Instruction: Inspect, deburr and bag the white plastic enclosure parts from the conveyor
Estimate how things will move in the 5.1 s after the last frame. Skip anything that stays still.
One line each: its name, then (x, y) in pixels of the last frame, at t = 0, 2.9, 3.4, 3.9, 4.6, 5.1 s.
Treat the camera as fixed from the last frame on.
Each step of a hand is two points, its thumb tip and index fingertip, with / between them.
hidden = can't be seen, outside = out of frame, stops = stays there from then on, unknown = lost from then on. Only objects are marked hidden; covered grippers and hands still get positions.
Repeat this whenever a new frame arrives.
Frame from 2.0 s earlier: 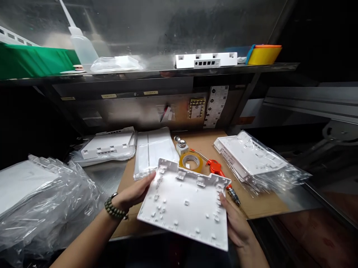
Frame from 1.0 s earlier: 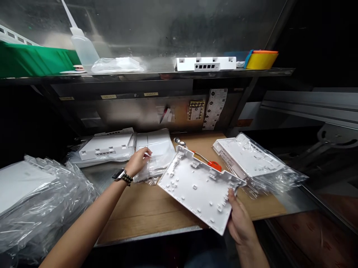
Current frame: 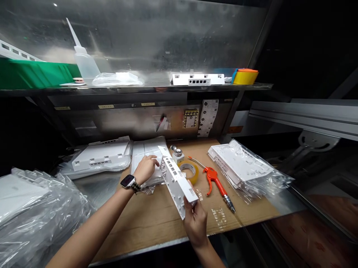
white plastic enclosure: (178, 181) hidden hidden (302, 161) (238, 157) (240, 156)
clear plastic bag: (154, 173) hidden hidden (317, 168) (246, 165) (247, 166)
bagged white enclosure: (245, 162) (246, 161) (160, 129) (154, 145) (159, 145) (159, 145)
left hand: (160, 164)/(159, 163) (232, 154)/(231, 157) (152, 137)/(154, 136) (152, 145)/(151, 147) unknown

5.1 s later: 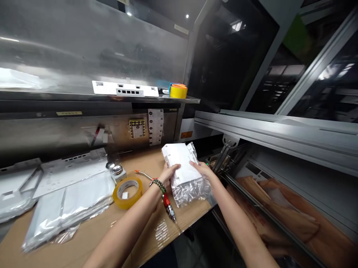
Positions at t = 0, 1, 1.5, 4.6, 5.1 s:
stack of bagged white enclosures: (185, 173) (201, 178) (202, 178) hidden hidden
white plastic enclosure: hidden hidden hidden (295, 122) (277, 121)

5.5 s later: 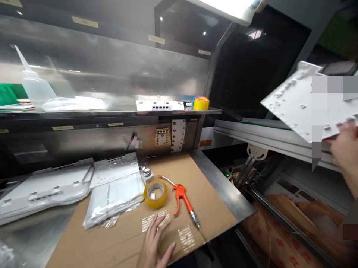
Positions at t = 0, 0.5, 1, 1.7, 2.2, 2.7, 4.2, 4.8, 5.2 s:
white plastic enclosure: (253, 164) (91, 246) (67, 264) (92, 249) (71, 232) (67, 250) (64, 252) (62, 253) (74, 251)
small white wipe pad: hidden hidden hidden hidden hidden (147, 170) (150, 171) (146, 170) (93, 229)
left hand: (170, 243)/(170, 222) (36, 234)/(84, 217) outside/(33, 240) outside/(43, 241) outside/(13, 250) outside/(17, 258) outside/(16, 263) outside outside/(23, 263)

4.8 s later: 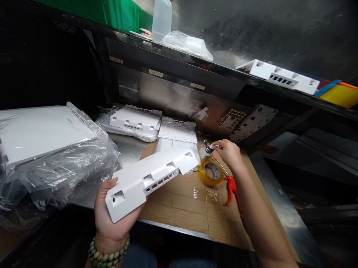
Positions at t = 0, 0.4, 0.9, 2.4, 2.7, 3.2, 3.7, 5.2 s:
white plastic enclosure: (151, 177) (159, 182) (158, 182) (169, 188) (162, 186) (160, 186) (164, 186) (176, 192)
small white wipe pad: (211, 146) (187, 178) (189, 182) (204, 198) (162, 210) (164, 209) (174, 200) (230, 191)
left hand: (121, 180)/(127, 168) (127, 183)/(132, 169) (130, 189)/(131, 170) (131, 180)/(145, 170) (130, 185)/(142, 170) (131, 186)/(139, 170) (131, 184)/(142, 170) (103, 184)/(152, 167)
right hand: (215, 146)/(212, 146) (192, 179)/(190, 176) (187, 187)/(186, 182) (201, 202)/(206, 194) (165, 212)/(166, 205) (166, 212)/(166, 206) (180, 202)/(180, 197) (235, 189)/(224, 189)

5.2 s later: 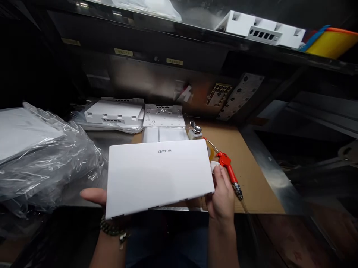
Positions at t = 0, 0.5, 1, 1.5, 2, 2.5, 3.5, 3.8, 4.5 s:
white plastic enclosure: (160, 177) (164, 173) (161, 177) (183, 172) (164, 158) (159, 159) (151, 163) (153, 166) (162, 185)
small white wipe pad: (215, 166) (216, 166) (233, 161) (234, 161) (234, 163) (160, 194) (215, 164) (208, 168) (213, 140)
left hand: (77, 183)/(133, 158) (93, 181)/(135, 157) (142, 185)/(143, 177) (130, 188)/(149, 164) (134, 150)/(151, 142) (130, 147)/(149, 137) (111, 153)/(136, 139) (114, 155)/(137, 142) (124, 168)/(131, 152)
right hand: (218, 163)/(210, 166) (217, 163)/(211, 165) (231, 161)/(228, 161) (239, 160)/(226, 167) (226, 166)/(230, 162) (161, 197)/(157, 193) (214, 164)/(213, 162) (208, 168)/(207, 165) (216, 139)/(212, 137)

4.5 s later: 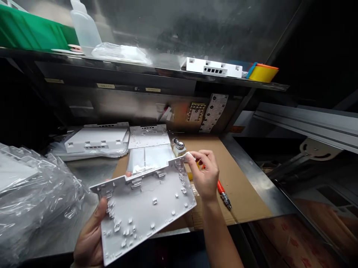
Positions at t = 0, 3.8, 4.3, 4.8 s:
white plastic enclosure: (147, 208) outside outside (183, 203)
orange air blow gun: (220, 188) (174, 256) (217, 171) (221, 172)
left hand: (104, 197)/(113, 178) outside unknown
right hand: (190, 156)/(187, 154) (173, 265)/outside (214, 166)/(219, 169) (212, 194)/(200, 191)

